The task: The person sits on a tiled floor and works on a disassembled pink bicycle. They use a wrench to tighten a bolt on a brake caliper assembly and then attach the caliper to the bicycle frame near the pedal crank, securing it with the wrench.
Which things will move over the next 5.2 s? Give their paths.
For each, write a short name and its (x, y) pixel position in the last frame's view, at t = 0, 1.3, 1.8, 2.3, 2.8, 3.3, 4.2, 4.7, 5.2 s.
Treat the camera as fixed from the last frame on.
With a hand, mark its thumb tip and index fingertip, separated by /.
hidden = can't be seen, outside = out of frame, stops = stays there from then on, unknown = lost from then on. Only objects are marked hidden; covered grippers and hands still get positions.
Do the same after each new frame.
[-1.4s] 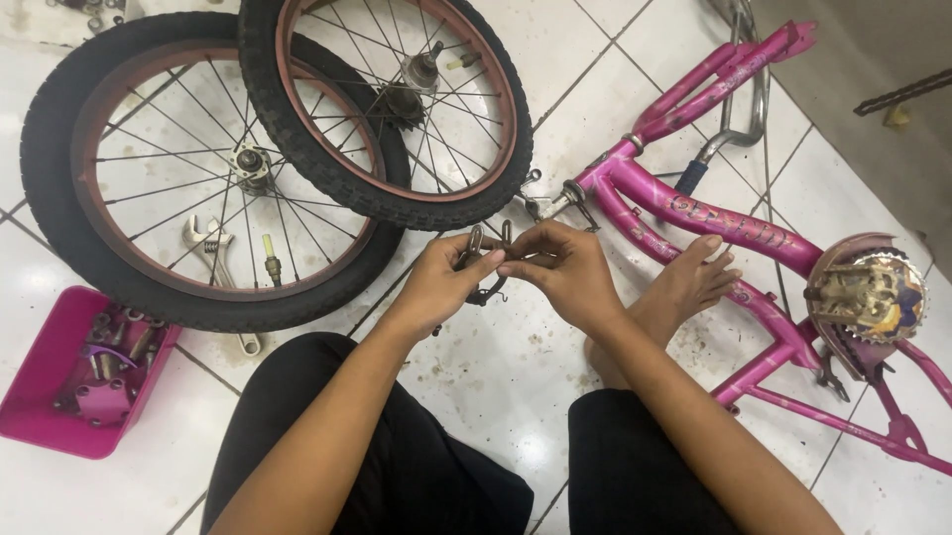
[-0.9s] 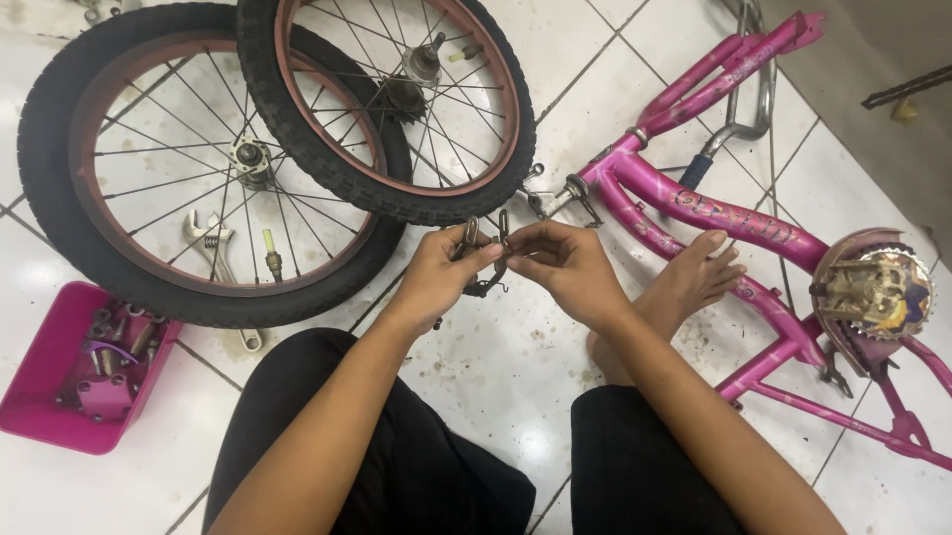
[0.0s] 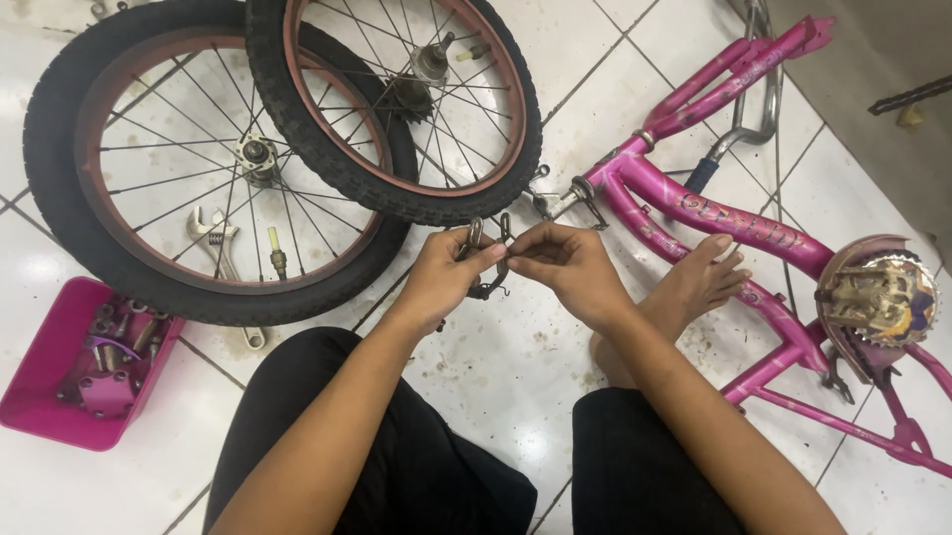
left hand: (501, 250)/(501, 255) (498, 252)/(497, 259) (501, 257)/(497, 260) (496, 259)/(493, 259) (495, 255)/(491, 257) (501, 257)/(496, 261) (517, 243)/(502, 216) (496, 229)/(505, 233) (496, 228)/(508, 236)
right hand: (509, 267)/(509, 252) (526, 254)/(520, 242) (506, 273)/(507, 253) (515, 257)/(518, 245) (532, 285)/(525, 266) (541, 264)/(531, 248) (521, 252)/(527, 237) (510, 256)/(516, 235) (487, 298)/(481, 241)

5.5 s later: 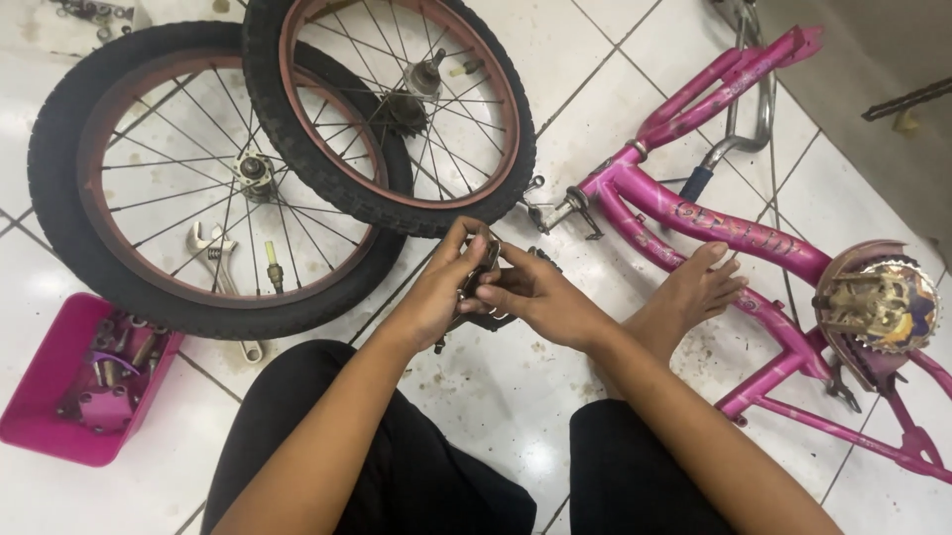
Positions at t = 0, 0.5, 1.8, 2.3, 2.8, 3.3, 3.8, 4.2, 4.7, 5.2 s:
metal brake caliper: (485, 282) (483, 289) (499, 298) (488, 286) (487, 285) (489, 286) (486, 280) (490, 275) (488, 262) (484, 268)
left hand: (477, 229)/(493, 238) (453, 214)/(478, 228) (493, 233)/(505, 257) (472, 218)/(487, 244) (470, 219)/(495, 230) (479, 226)/(507, 245) (480, 236)/(505, 243) (487, 247)/(502, 256) (484, 249)/(493, 254) (475, 254)/(488, 258)
right hand: (478, 293)/(473, 248) (530, 235)/(540, 215) (513, 263)/(512, 241) (505, 256)/(515, 245) (493, 266)/(498, 242) (494, 262)/(490, 249) (502, 255)/(505, 241) (512, 264)/(515, 248) (507, 269)/(513, 261) (543, 260)/(545, 249)

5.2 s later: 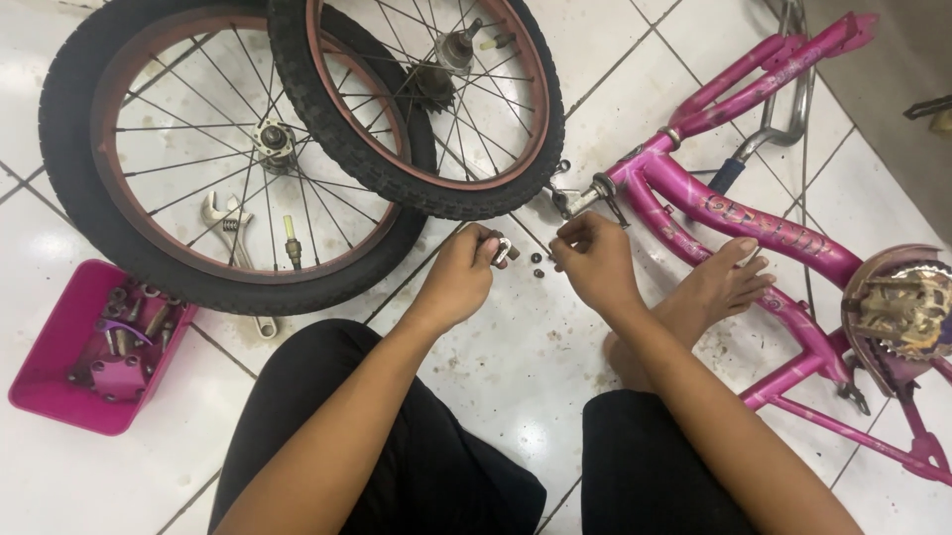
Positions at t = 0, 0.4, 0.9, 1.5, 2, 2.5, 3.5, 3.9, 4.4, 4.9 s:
left hand: (489, 238)/(501, 243) (493, 244)/(499, 246) (488, 239)/(498, 243) (491, 239)/(502, 242) (500, 242)/(500, 241) stops
right hand: (557, 247)/(559, 236) (549, 281)/(542, 264) (548, 277)/(538, 268) (536, 280)/(539, 267) (532, 260)/(530, 247) (528, 262)/(523, 240) (529, 257)/(529, 248) (532, 259)/(533, 248) (538, 261)/(532, 241) (533, 262)/(521, 245)

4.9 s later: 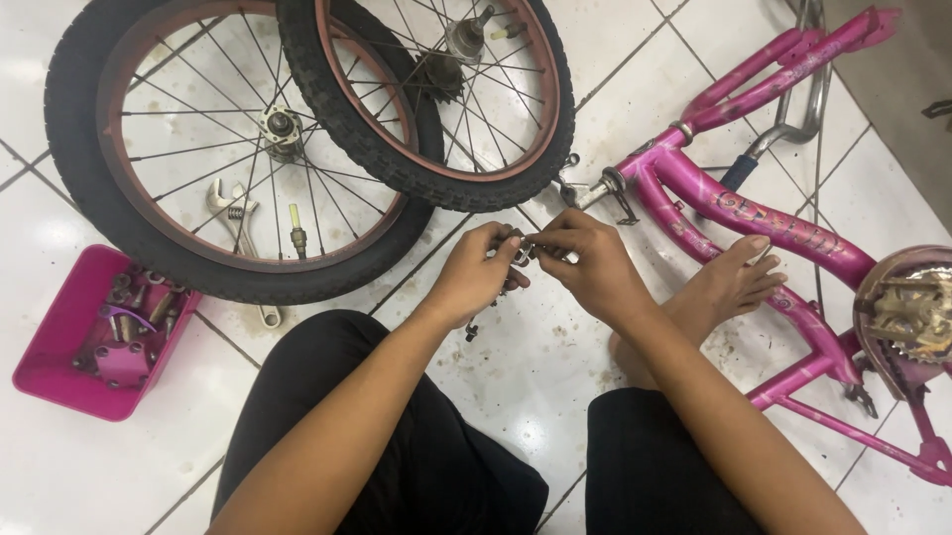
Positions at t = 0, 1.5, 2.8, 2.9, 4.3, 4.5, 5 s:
left hand: (514, 238)/(520, 241) (517, 255)/(524, 242) stops

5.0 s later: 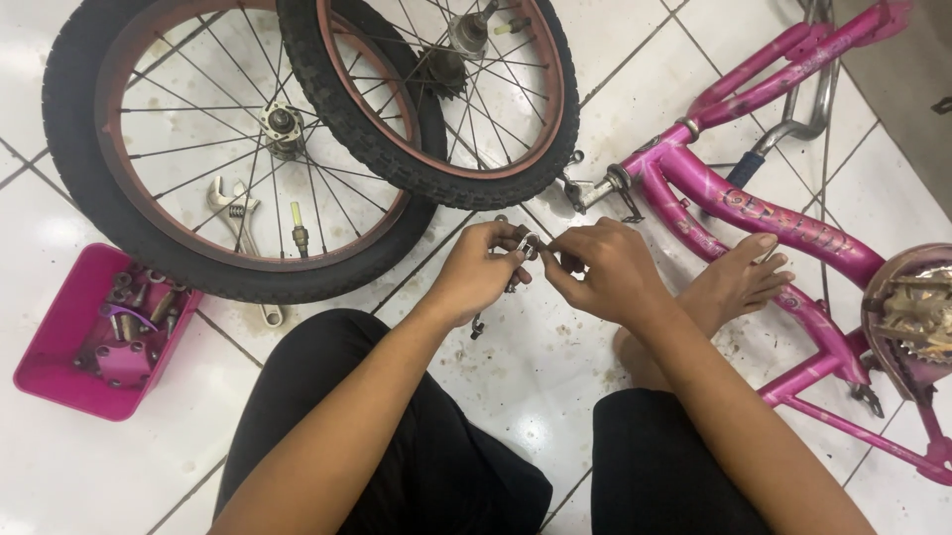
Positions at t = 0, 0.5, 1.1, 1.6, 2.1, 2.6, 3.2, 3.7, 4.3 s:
metal brake caliper: (521, 253) (519, 253) (518, 254) (521, 256) (521, 255) (518, 251) (516, 245) (479, 239) (469, 238)
left hand: (516, 255)/(522, 238) (518, 257)/(526, 240) (518, 259)/(524, 238) (520, 258)/(527, 242) (522, 260)/(530, 243) (522, 260)/(531, 242) (519, 255)/(526, 237) (476, 245)/(482, 228) (468, 244)/(473, 226)
right hand: (547, 253)/(546, 251) (541, 248)/(525, 225) (538, 245)/(524, 235) (543, 248)/(530, 238) (540, 252)/(530, 237) (538, 244)/(534, 238) (533, 235)/(530, 233) (546, 246)/(531, 211) (520, 243)/(503, 226)

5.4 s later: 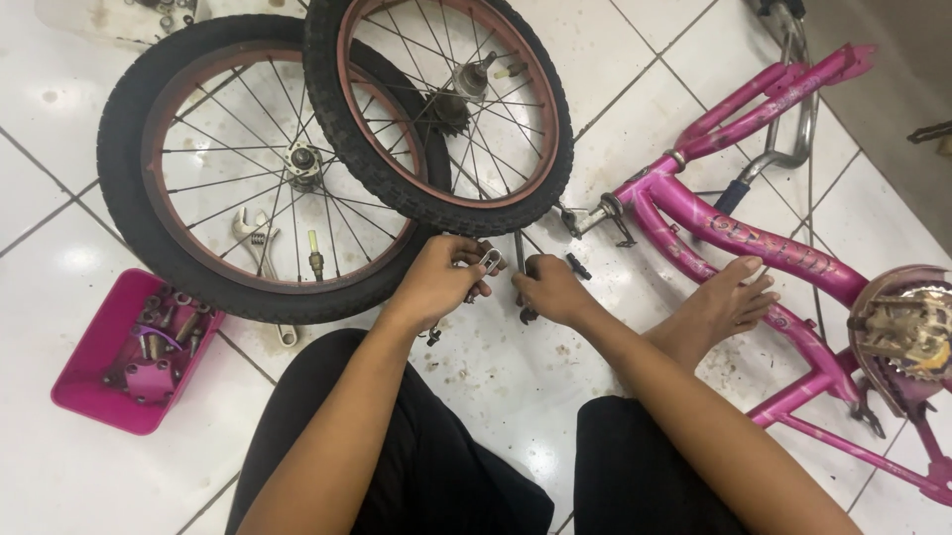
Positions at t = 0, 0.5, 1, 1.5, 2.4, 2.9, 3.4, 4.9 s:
metal brake caliper: (482, 265) (501, 264) (499, 263) (502, 262) (497, 266) (495, 269) (502, 272) (724, 464)
small silver wrench: (519, 253) (563, 248) (540, 266) (543, 267) (522, 269) (535, 240) (551, 251) (637, 316)
left hand: (484, 269)/(486, 252) (500, 269)/(505, 253) (497, 266)/(504, 248) (497, 264)/(505, 247) (493, 270)/(496, 252) (491, 272)/(496, 256) (502, 280)/(507, 261) (729, 470)/(721, 447)
right hand: (518, 278)/(522, 282) (585, 254)/(583, 284) (571, 271)/(579, 299) (572, 269)/(581, 292) (515, 296)/(526, 242) (545, 256)/(545, 216) (569, 268)/(546, 246) (726, 472)/(707, 446)

